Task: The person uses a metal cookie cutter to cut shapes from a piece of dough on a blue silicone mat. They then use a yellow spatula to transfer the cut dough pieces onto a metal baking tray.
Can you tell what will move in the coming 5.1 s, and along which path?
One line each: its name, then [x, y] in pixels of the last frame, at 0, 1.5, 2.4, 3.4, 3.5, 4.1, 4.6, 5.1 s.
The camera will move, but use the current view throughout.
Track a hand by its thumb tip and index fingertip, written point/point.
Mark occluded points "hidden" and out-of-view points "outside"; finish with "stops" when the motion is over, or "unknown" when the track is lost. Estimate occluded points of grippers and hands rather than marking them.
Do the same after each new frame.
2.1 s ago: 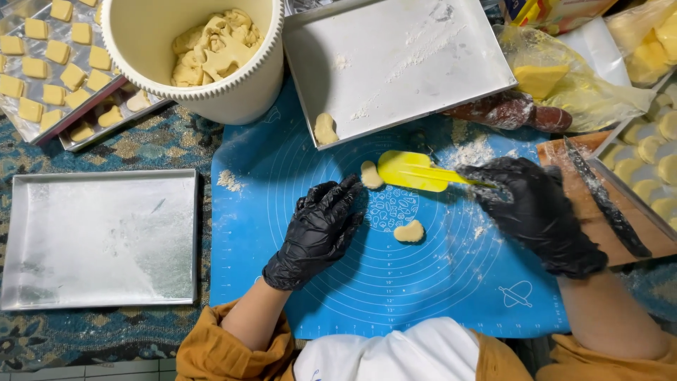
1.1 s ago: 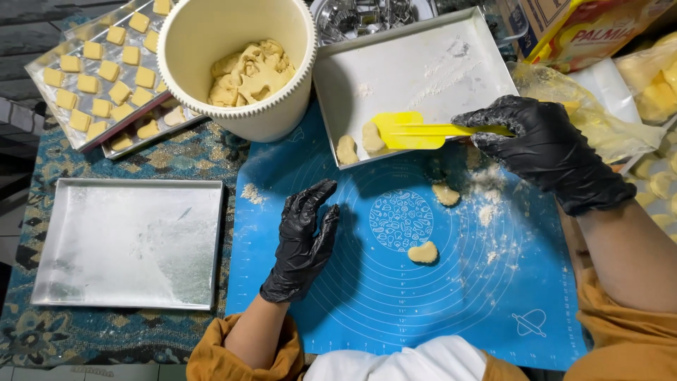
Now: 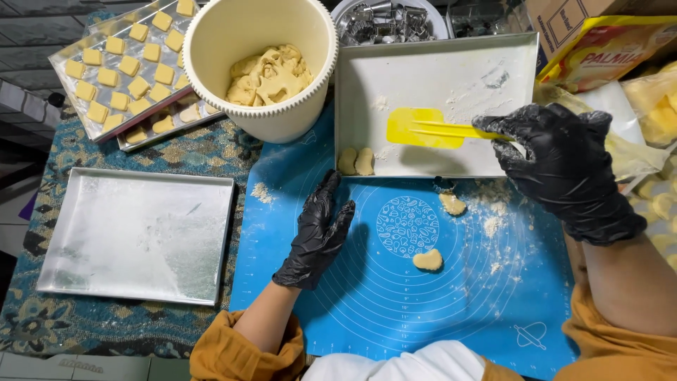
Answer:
yellow spatula: [436, 128] [487, 254] [474, 239] [509, 217] [521, 215] [508, 222] [515, 233] [480, 247]
crescent dough piece: [427, 260] [427, 260] [437, 242] [459, 223] [459, 223] [459, 223] [459, 223] [437, 226]
left hand: [350, 206]/[336, 174] [410, 291]/[417, 265] [402, 265]/[406, 239] [368, 232]/[372, 219] stops
right hand: [514, 142]/[492, 117] [550, 273]/[529, 253] [520, 250]/[505, 225] [564, 274]/[550, 250] [573, 267]/[566, 240] [564, 253]/[546, 253] [583, 267]/[583, 249] [536, 267]/[525, 247]

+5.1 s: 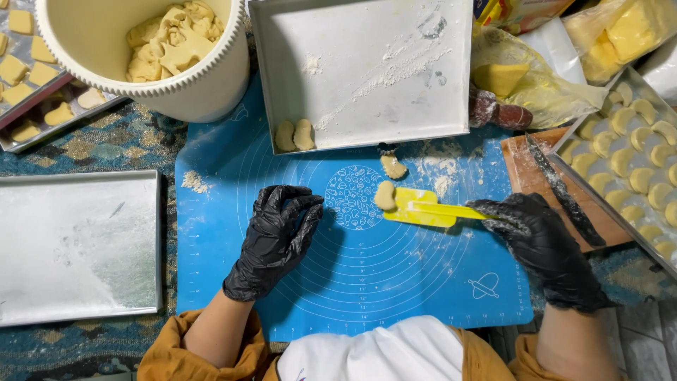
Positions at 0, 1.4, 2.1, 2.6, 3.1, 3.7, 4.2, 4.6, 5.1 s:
yellow spatula: [434, 210] [385, 195] [379, 184] [385, 158] [368, 128] [383, 129] [430, 141] [444, 176] [436, 193]
crescent dough piece: [385, 196] [334, 191] [330, 184] [338, 156] [319, 133] stops
crescent dough piece: [392, 167] [392, 167] [392, 167] [392, 167] [392, 167] [392, 167] [392, 167] [395, 169] [366, 190]
left hand: [314, 212]/[318, 197] [319, 214]/[313, 183] [323, 203]/[301, 172] [300, 199]/[290, 175] [291, 199]/[287, 179] [293, 200]/[289, 181] [292, 201]/[289, 180] [292, 199]/[289, 181] [296, 201]/[296, 183]
right hand: [488, 223]/[476, 204] [435, 220]/[428, 195] [427, 207]/[431, 185] [433, 183]/[434, 162] [420, 147]/[414, 121] [444, 133]/[430, 118] [504, 160]/[498, 140] [493, 198]/[490, 176] [490, 213]/[484, 190]

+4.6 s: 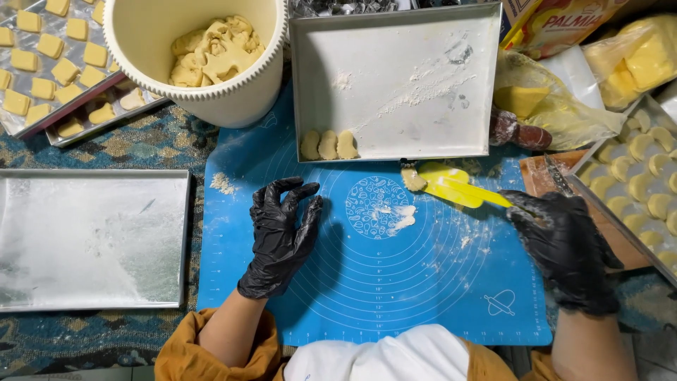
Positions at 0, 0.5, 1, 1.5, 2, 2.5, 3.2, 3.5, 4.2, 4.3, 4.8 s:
yellow spatula: [461, 189] [452, 205] [453, 200] [416, 203] [419, 204] [393, 197] [389, 203] [393, 203] [427, 145] [421, 142] [415, 143]
crescent dough piece: [413, 180] [384, 199] [383, 198] [368, 196] [347, 201] [332, 194] [334, 201] [335, 202] [382, 134] [376, 134] [366, 143]
left hand: [315, 203]/[313, 186] [319, 206]/[319, 188] [319, 207]/[320, 189] [324, 208]/[324, 190] [322, 208]/[322, 191] [325, 213]/[323, 193] [318, 209]/[310, 181] [331, 218]/[321, 186] [309, 205]/[307, 193] stops
right hand: [510, 213]/[507, 192] [506, 227]/[500, 205] [506, 224]/[501, 202] [465, 219]/[456, 197] [478, 221]/[473, 196] [454, 216]/[442, 197] [441, 233]/[435, 203] [440, 226]/[438, 205] [473, 171]/[474, 149] [469, 166]/[466, 144] [473, 163]/[467, 144]

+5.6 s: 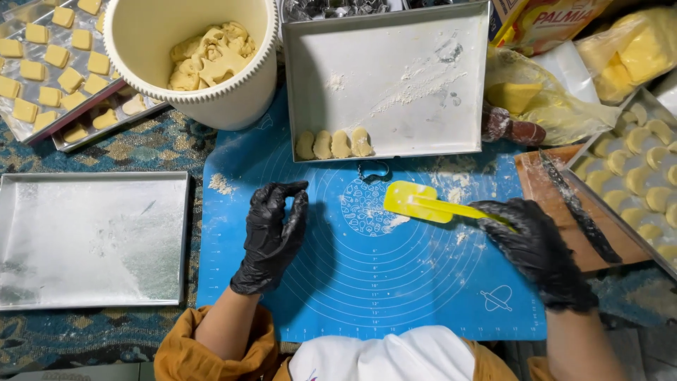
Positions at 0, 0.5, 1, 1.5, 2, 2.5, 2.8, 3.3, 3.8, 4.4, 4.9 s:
yellow spatula: [432, 205] [417, 205] [418, 205] [416, 205] [414, 204] [423, 206] [416, 207] [423, 202] [426, 197] [432, 205] [429, 206]
floured metal baking tray: [385, 85] [388, 90] [394, 76] outside [397, 4] [402, 4] [411, 9] [408, 14] [408, 23] [394, 36] [392, 35]
left hand: [300, 197]/[303, 184] [298, 151]/[290, 142] [298, 102]/[291, 113] [286, 51]/[302, 52] [323, 63]/[317, 48] [311, 36]/[315, 50] [330, 57]/[303, 51] [345, 139]/[333, 88] [386, 106]/[374, 85] [379, 86]/[382, 85] [381, 81]/[379, 91]
right hand: [488, 227]/[487, 204] [458, 232]/[472, 201] [458, 235]/[473, 201] [454, 238]/[469, 198] [458, 237]/[467, 199] [473, 228]/[470, 201] [460, 239]/[473, 201] [464, 221]/[477, 196] [469, 219]/[484, 192] [487, 220]/[479, 203] [485, 218]/[478, 202]

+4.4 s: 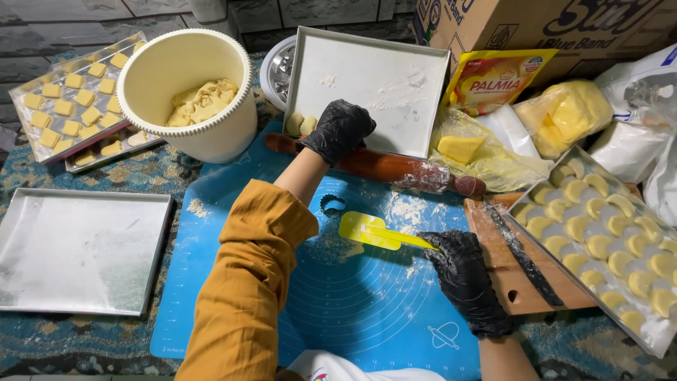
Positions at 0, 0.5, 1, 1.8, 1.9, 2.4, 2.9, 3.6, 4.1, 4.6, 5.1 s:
floured metal baking tray: [366, 93] [365, 92] [347, 71] [356, 54] [360, 54] [360, 50] [360, 61] stops
wooden rolling pin: [376, 166] [376, 166] [376, 166] [376, 166] [376, 166] [376, 166] [368, 165] [351, 143] [346, 134] [325, 135] [325, 132]
left hand: [353, 133]/[355, 132] [356, 129]/[354, 138] [354, 115]/[354, 120] [363, 88]/[362, 89] [368, 87]/[363, 91] [359, 94]/[362, 84] [370, 159]/[378, 131] [328, 166]/[331, 130] [318, 155]/[325, 133] [315, 148]/[319, 129] [324, 151]/[317, 124]

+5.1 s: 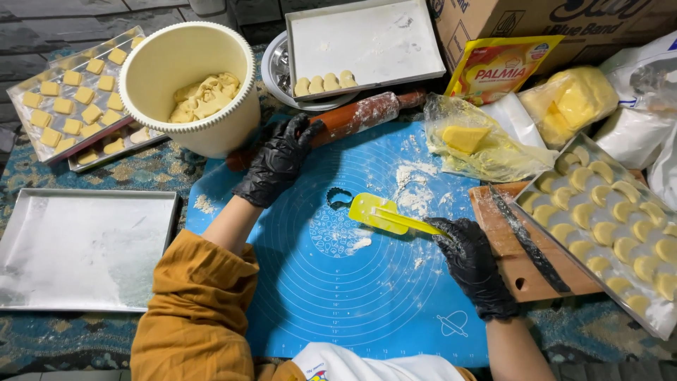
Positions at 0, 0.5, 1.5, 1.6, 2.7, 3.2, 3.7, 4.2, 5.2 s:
yellow spatula: [389, 216] [400, 210] [397, 202] [398, 202] [375, 228] [352, 259] [394, 225] [383, 240] [402, 242]
metal crescent cookie cutter: [340, 198] [340, 198] [350, 202] [350, 203] [294, 165] [283, 163] [286, 165] [284, 161] [289, 167]
left hand: [330, 145]/[322, 118] [321, 206]/[317, 168] [339, 216]/[345, 201] [340, 214]/[345, 201] [296, 185]/[290, 170] [286, 180]/[283, 172] [289, 180]/[285, 167] [288, 180]/[279, 172] [293, 181]/[284, 176]
right hand: [428, 241]/[434, 219] [431, 237]/[437, 218] [439, 237]/[430, 215] [439, 231]/[431, 216] [416, 255]/[411, 235] [397, 276]/[383, 257] [437, 267]/[425, 237] [421, 263]/[410, 242] [429, 286]/[428, 268]

